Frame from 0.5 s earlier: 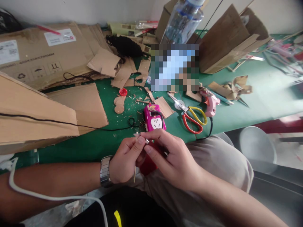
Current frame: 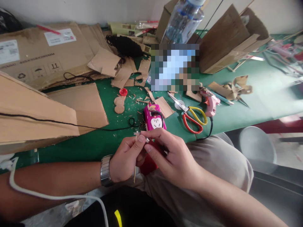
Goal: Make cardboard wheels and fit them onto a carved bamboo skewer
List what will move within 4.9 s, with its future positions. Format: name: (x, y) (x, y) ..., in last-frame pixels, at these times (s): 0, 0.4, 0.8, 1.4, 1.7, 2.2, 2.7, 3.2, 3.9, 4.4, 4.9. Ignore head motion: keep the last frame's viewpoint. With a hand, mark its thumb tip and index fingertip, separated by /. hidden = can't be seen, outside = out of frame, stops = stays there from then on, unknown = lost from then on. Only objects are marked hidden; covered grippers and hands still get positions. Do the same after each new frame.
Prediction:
bamboo skewer: (135, 173) (136, 170) (137, 169) (138, 132) (138, 132) (138, 131) (137, 166) (137, 131) (137, 131) (136, 164) (137, 164)
left hand: (146, 134)/(139, 152) (144, 133)/(138, 153) (144, 134)/(145, 147) (142, 135)/(141, 154) (141, 134)/(139, 154) (143, 133)/(140, 152) (140, 131)/(146, 146) (142, 133)/(143, 151) (142, 131)/(139, 151) (142, 130)/(142, 147) (140, 131)/(147, 142)

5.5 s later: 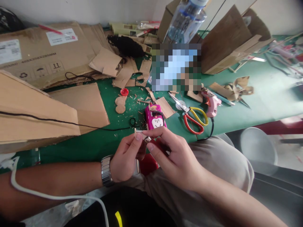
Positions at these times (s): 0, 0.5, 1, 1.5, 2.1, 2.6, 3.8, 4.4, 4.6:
bamboo skewer: (138, 166) (135, 135) (137, 169) (137, 170) (137, 171) (137, 171) (136, 173) (137, 171) (136, 168)
left hand: (141, 131)/(145, 145) (143, 133)/(140, 154) (142, 131)/(141, 148) (143, 132)/(144, 147) (143, 133)/(140, 152) (143, 132)/(140, 156) (144, 132)/(141, 153) (143, 132)/(140, 155) (144, 130)/(141, 151)

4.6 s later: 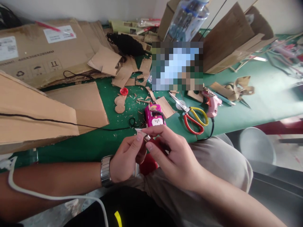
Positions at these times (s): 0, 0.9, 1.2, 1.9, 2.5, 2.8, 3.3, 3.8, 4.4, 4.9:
bamboo skewer: (136, 169) (149, 176) (154, 177) (157, 176) (153, 175) (153, 175) stops
red utility knife: (160, 144) (165, 145) (157, 148) (154, 146) (158, 144) (160, 145) (160, 147) (155, 144) (153, 146) (156, 144)
left hand: (143, 131)/(140, 152) (142, 137)/(148, 151) (147, 143)/(152, 155) (160, 150)/(160, 165) (155, 158)/(155, 167) (156, 158)/(155, 168) (156, 157)/(154, 169) (155, 159)/(153, 169) stops
right hand: (149, 142)/(142, 134) (164, 148)/(150, 137) (165, 152)/(152, 150) (161, 152)/(154, 152) (159, 151)/(151, 149) (158, 156)/(157, 159) (157, 158)/(156, 159) (157, 155)/(155, 158) (157, 151)/(149, 147) (154, 154)/(156, 161)

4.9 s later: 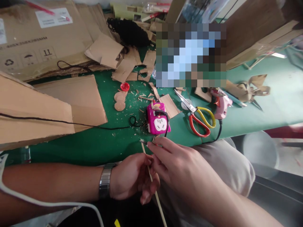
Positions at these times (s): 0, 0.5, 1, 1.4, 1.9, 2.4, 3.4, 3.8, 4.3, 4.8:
bamboo skewer: (153, 183) (153, 185) (151, 182) (151, 183) (150, 184) (150, 185) (150, 186) (148, 184) (146, 185) (148, 187)
red utility knife: (158, 146) (152, 144) (163, 158) (162, 158) (157, 157) (149, 145) (150, 144) (161, 156) (158, 158) (150, 153)
left hand: (153, 162)/(153, 172) (154, 161)/(152, 172) (152, 164)/(151, 170) (151, 165)/(152, 170) (152, 164)/(152, 170) (153, 163)/(150, 173) (150, 168)/(149, 174) (149, 168)/(149, 170) (150, 170)/(147, 171) (153, 160)/(147, 174)
right hand: (155, 157)/(157, 165) (154, 155)/(153, 160) (159, 152)/(150, 150) (157, 153)/(147, 150) (156, 153)/(146, 151) (154, 152)/(146, 152) (155, 153)/(145, 149) (156, 151)/(146, 148) (153, 153)/(144, 153) (149, 153)/(143, 152)

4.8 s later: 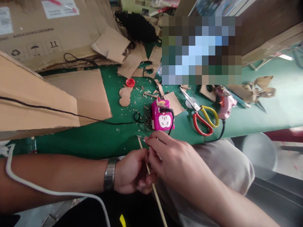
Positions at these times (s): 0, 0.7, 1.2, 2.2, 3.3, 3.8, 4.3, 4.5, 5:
bamboo skewer: (152, 181) (155, 182) (152, 182) (155, 182) (157, 183) (158, 181) (158, 182) (158, 182) (160, 184)
red utility knife: (154, 149) (156, 151) (160, 155) (159, 155) (156, 141) (163, 155) (157, 145) (154, 143) (154, 143)
left hand: (157, 155)/(151, 169) (156, 154)/(155, 168) (158, 160)/(152, 168) (157, 156)/(157, 168) (160, 154)/(158, 168) (161, 159)/(160, 166) (163, 156)/(157, 166) (161, 154)/(154, 166) (159, 154)/(153, 165)
right hand: (153, 148)/(147, 148) (155, 149)/(147, 147) (157, 150)/(148, 150) (156, 151)/(149, 151) (156, 150)/(150, 150) (157, 151)/(151, 151) (156, 152)/(152, 158) (153, 154)/(154, 162) (151, 155)/(153, 162)

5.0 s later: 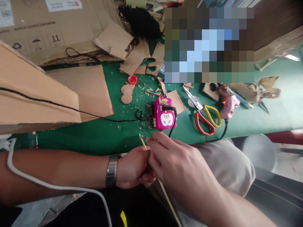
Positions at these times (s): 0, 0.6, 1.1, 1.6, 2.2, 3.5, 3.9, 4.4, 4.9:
bamboo skewer: (160, 182) (159, 179) (160, 179) (159, 178) (157, 179) (155, 179) (157, 178) (160, 179) (160, 179)
red utility knife: (155, 141) (160, 149) (161, 141) (167, 153) (163, 143) (166, 145) (169, 151) (165, 143) (167, 152)
left hand: (161, 152)/(154, 163) (163, 152)/(160, 164) (162, 153)/(162, 164) (159, 156)/(160, 161) (159, 154)/(157, 164) (157, 156)/(158, 160) (160, 157)/(159, 157) (164, 154)/(159, 165) (168, 151)/(160, 163)
right hand: (153, 153)/(155, 160) (158, 147)/(151, 148) (161, 147)/(155, 153) (160, 148)/(156, 147) (159, 149)/(157, 155) (161, 142)/(154, 140) (164, 146)/(157, 145) (161, 151)/(158, 155) (163, 148)/(156, 147)

